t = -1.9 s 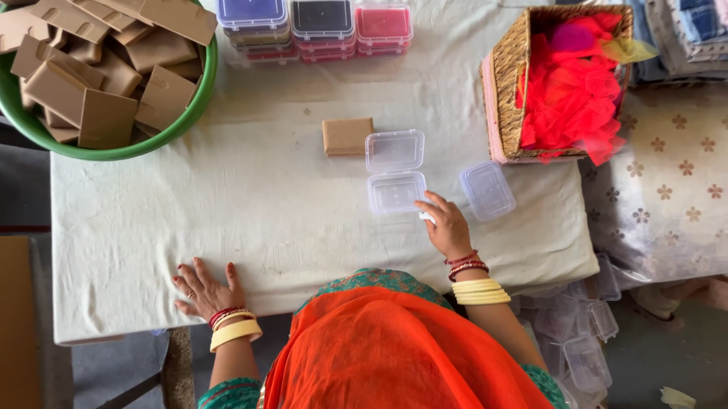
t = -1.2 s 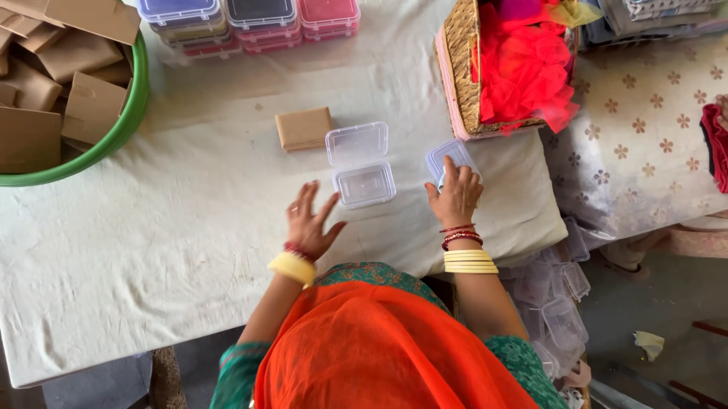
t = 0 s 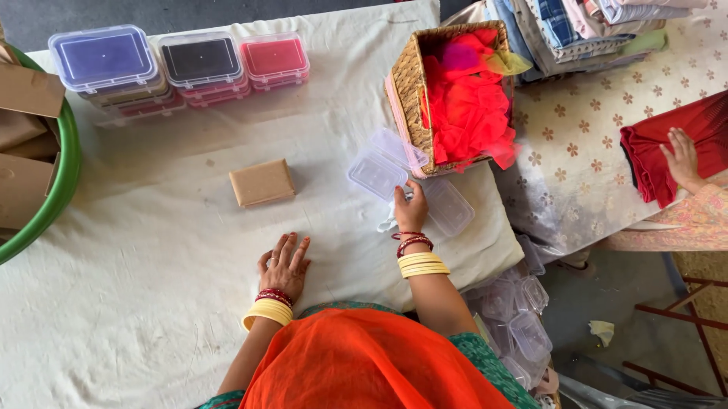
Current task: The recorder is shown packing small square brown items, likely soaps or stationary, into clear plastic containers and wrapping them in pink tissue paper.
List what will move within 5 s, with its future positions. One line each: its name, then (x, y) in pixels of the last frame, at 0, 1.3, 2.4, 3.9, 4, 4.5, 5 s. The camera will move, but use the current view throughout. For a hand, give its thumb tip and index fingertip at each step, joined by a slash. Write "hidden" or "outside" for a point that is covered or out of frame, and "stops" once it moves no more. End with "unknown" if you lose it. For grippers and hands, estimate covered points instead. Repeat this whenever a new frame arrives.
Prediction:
open clear plastic container with hinged lid: (387, 165) (370, 179) stops
sheer pink wrapping sheet: hidden (271, 237) (306, 260) (291, 283) (281, 287) (272, 279) (265, 268)
left hand: (307, 262)/(306, 238) (299, 256)/(262, 228) (237, 290)/(238, 281) (311, 273)/(305, 250) (298, 268)/(282, 239) (314, 251)/(310, 229) (310, 262)/(293, 223)
right hand: (397, 186)/(406, 181) (314, 262)/(314, 255) (359, 230)/(358, 223) (328, 248)/(338, 221) (320, 243)/(326, 212) (324, 238)/(324, 215) (329, 235)/(339, 205)

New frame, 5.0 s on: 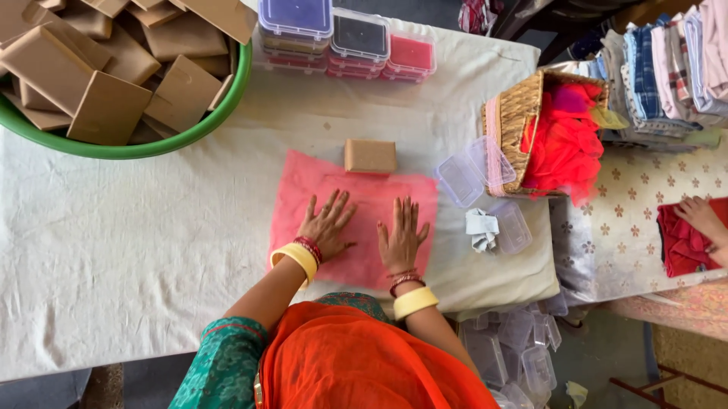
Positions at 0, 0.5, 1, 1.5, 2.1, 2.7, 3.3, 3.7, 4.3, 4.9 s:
flat brown rectangular item: (370, 153) (370, 153) (361, 155) (369, 205) (362, 230) (368, 231) (362, 237) (359, 220) (354, 212) (353, 214)
left hand: (356, 240)/(351, 200) (353, 247)/(350, 210) (351, 246)/(348, 210) (357, 243)/(347, 203) (345, 216)/(344, 211) (345, 216)/(352, 221) (340, 220)/(345, 223) (322, 214)/(318, 210) (324, 269)/(334, 254) (344, 257)/(340, 252)
right hand: (380, 221)/(399, 197) (385, 191)/(404, 158) (379, 176)/(374, 131) (365, 224)/(377, 195) (371, 236)/(372, 215) (357, 250)/(379, 217) (355, 257)/(372, 221) (364, 237)/(370, 202) (361, 228)/(358, 196) (354, 236)/(363, 198)

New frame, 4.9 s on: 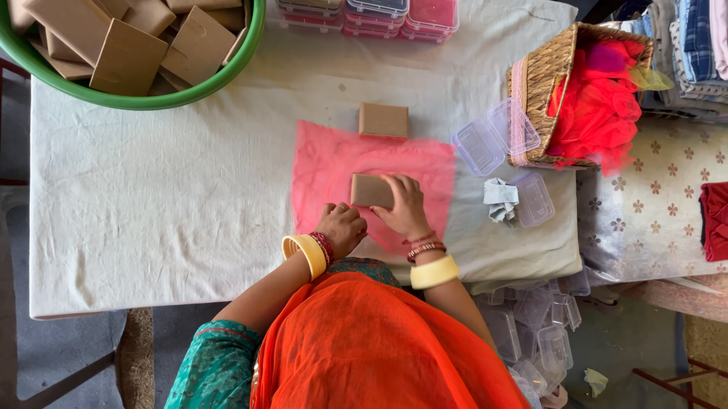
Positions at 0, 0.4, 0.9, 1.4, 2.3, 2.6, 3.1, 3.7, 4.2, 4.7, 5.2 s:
sheer pink wrapping sheet: (372, 187) (375, 174) (377, 175) (385, 169) (382, 179) (384, 182) (388, 187) (406, 199) (399, 200) (385, 206) (406, 205)
left hand: (365, 234)/(362, 229) (369, 194)/(365, 192) (375, 235)/(380, 232) (365, 208)/(370, 187) (366, 210)/(368, 183) (363, 194)/(364, 186) (357, 175)/(341, 171) (353, 203)/(348, 180) (348, 213)/(352, 181) (346, 192)/(340, 177) (358, 217)/(370, 202)
right hand: (375, 213)/(385, 174) (403, 209)/(406, 205) (402, 183)/(406, 183) (376, 217)/(374, 202) (384, 212)/(379, 185) (381, 206)/(384, 190) (375, 194)/(384, 182) (395, 216)/(406, 191) (384, 214)/(385, 181) (384, 199)/(379, 185) (392, 219)/(388, 210)

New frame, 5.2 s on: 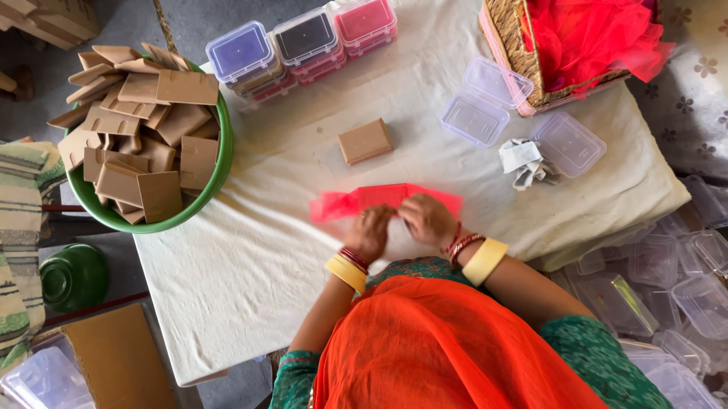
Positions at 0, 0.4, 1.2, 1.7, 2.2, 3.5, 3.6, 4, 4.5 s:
flat brown rectangular item: (382, 198) (385, 200) (385, 201) (393, 209) (392, 208) (385, 207) stops
left hand: (379, 223)/(385, 206) (369, 224)/(364, 189) (357, 217)/(353, 187) (357, 218)/(359, 217) (356, 221)/(358, 208) (369, 211)/(366, 214) (368, 211)/(366, 215) (370, 216)/(369, 216) (389, 206)/(367, 179)
right hand: (406, 215)/(397, 208) (412, 213)/(397, 186) (421, 199)/(404, 178) (429, 211)/(439, 213) (442, 204)/(447, 211) (402, 200)/(392, 184) (417, 188)/(407, 179) (401, 198)/(396, 195) (401, 198)/(387, 179)

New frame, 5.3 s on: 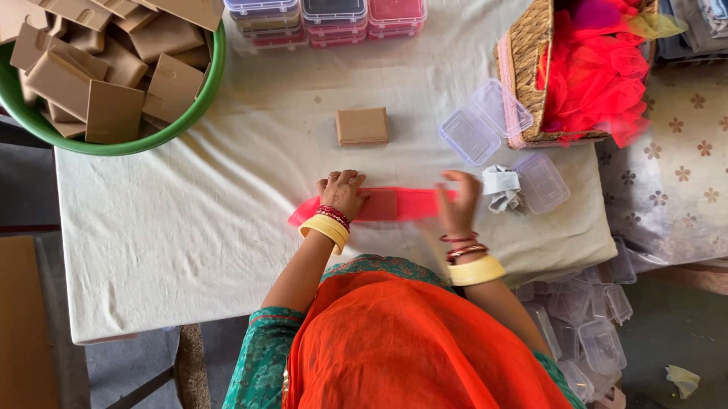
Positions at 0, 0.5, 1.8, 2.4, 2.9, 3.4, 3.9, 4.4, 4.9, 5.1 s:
left hand: (367, 195)/(364, 176) (368, 195)/(368, 182) (363, 194)/(362, 191) (364, 197)/(362, 192) (355, 211)/(364, 197) (370, 232)/(364, 200) (370, 224)/(369, 199) (368, 219)/(370, 189) stops
right hand: (438, 185)/(445, 175) (389, 185)/(389, 185) (383, 235)/(372, 188) (378, 219)/(375, 181) (404, 198)/(402, 194) (385, 228)/(373, 189) (391, 209)/(380, 197) (392, 216)/(383, 208) (393, 216)/(393, 184) (419, 210)/(421, 188)

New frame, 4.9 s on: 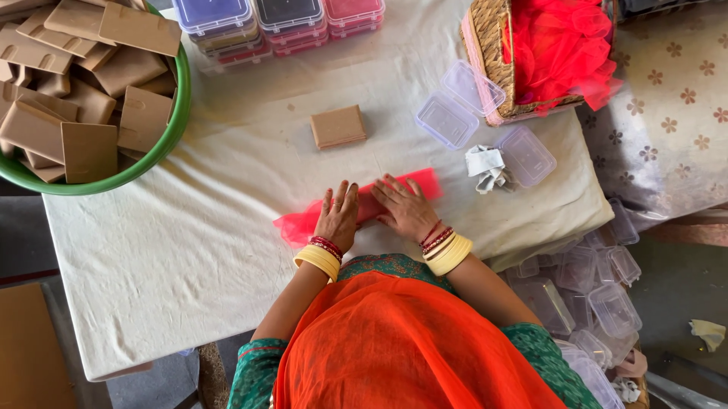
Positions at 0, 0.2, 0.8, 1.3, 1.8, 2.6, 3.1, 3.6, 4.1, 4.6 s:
sheer pink wrapping sheet: (364, 204) (362, 204) (363, 204) (337, 209) (336, 209) (337, 210) (338, 211) (337, 212) stops
flat brown rectangular item: (365, 206) (363, 204) (364, 206) (357, 208) (358, 203) (350, 206) (352, 206) (349, 210) (349, 212) (348, 215)
left hand: (356, 222)/(353, 192) (358, 225)/(354, 191) (356, 219)/(354, 193) (362, 226)/(360, 204) (338, 225)/(339, 216) (328, 208)/(323, 203) (327, 195)/(332, 176) (318, 198)/(326, 186) (325, 201)/(327, 196) (326, 216)/(330, 211)
right hand: (380, 214)/(376, 183) (406, 205)/(406, 183) (423, 176)/(432, 169) (353, 195)/(350, 179) (352, 211)/(340, 192) (358, 213)/(349, 197) (358, 224)/(347, 200) (358, 225)/(350, 191) (360, 225)/(345, 194) (363, 223)/(343, 194)

